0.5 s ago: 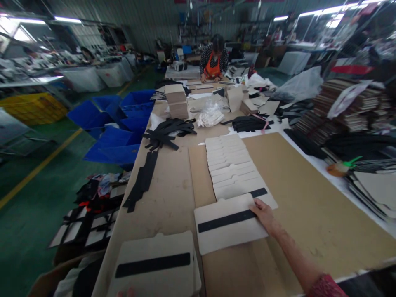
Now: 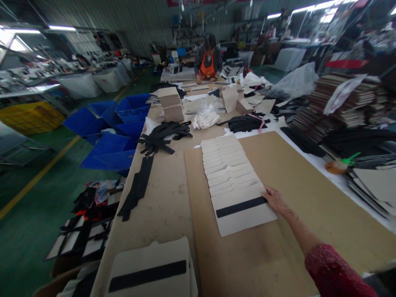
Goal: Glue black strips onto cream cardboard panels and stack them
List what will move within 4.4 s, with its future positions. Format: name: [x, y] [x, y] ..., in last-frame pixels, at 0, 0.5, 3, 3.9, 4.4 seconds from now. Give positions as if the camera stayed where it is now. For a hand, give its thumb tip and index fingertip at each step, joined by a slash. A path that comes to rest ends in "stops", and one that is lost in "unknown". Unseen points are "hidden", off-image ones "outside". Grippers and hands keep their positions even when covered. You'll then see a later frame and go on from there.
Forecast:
cream panel with black strip: [148, 275] [148, 275] [248, 217] [244, 225] [244, 225]
right hand: [263, 193]/[259, 189] [261, 197]/[263, 189] [262, 205]/[262, 197] [186, 257]/[186, 246] [185, 250]/[187, 238]

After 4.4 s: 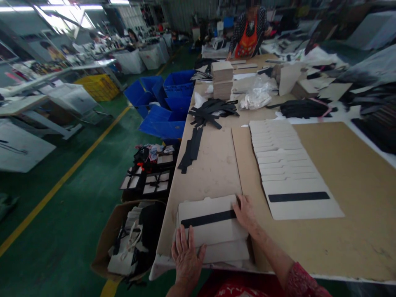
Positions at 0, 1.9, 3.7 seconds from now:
cream panel with black strip: [210, 219] [296, 203] hidden
cream panel with black strip: hidden [209, 217] [305, 213]
right hand: [234, 203]/[235, 196] [322, 193]/[323, 187] [330, 210]/[330, 203]

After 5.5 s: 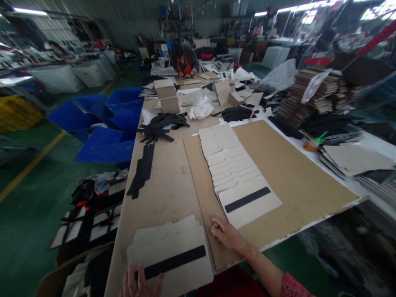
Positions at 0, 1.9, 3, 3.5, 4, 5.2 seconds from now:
cream panel with black strip: [171, 262] [251, 208] [246, 209] hidden hidden hidden
cream panel with black strip: hidden [170, 253] [169, 254] [249, 220] [254, 219] [250, 218]
cream panel with black strip: hidden hidden hidden [167, 253] [167, 253] [180, 254]
right hand: [215, 230]/[210, 221] [245, 207]/[244, 198] [197, 241]/[196, 240] [272, 208]/[266, 203] [268, 208]/[270, 200] [209, 237]/[206, 237]

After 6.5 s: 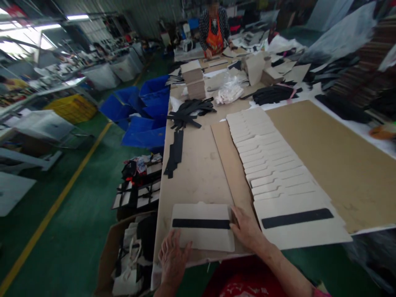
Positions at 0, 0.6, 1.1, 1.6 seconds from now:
cream panel with black strip: [202, 225] [199, 231] [293, 233] [295, 225]
left hand: [185, 241]/[179, 231] [174, 229]/[174, 231] [258, 237]/[257, 236] [260, 233]/[258, 234]
right hand: [234, 223]/[231, 208] [228, 224]/[229, 231] [332, 216]/[323, 213] [324, 206]/[320, 200]

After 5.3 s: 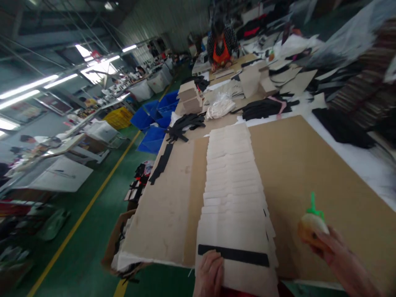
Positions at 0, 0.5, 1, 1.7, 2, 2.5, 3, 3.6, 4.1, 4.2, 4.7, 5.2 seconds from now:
glue bottle with green nozzle: [313, 229] [284, 249] [247, 274] [220, 264] [228, 261] [205, 259] [197, 254] [196, 253] [196, 253] [196, 252] [207, 253] [228, 258]

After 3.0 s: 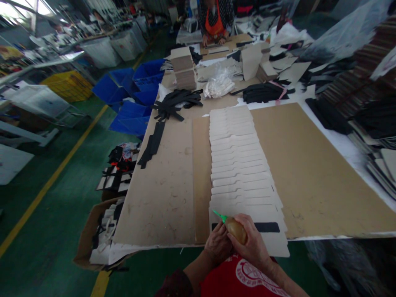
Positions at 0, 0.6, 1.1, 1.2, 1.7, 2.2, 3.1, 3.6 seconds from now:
glue bottle with green nozzle: [235, 229] [234, 228] [236, 228] [236, 228] [245, 228] [263, 228] [298, 233] [300, 235]
right hand: [233, 234]/[234, 220] [232, 232]/[232, 221] [234, 230]/[234, 221] [234, 229]/[234, 220] [243, 229]/[244, 221] [260, 229]/[264, 221] [293, 233]/[299, 226] [298, 232]/[301, 232]

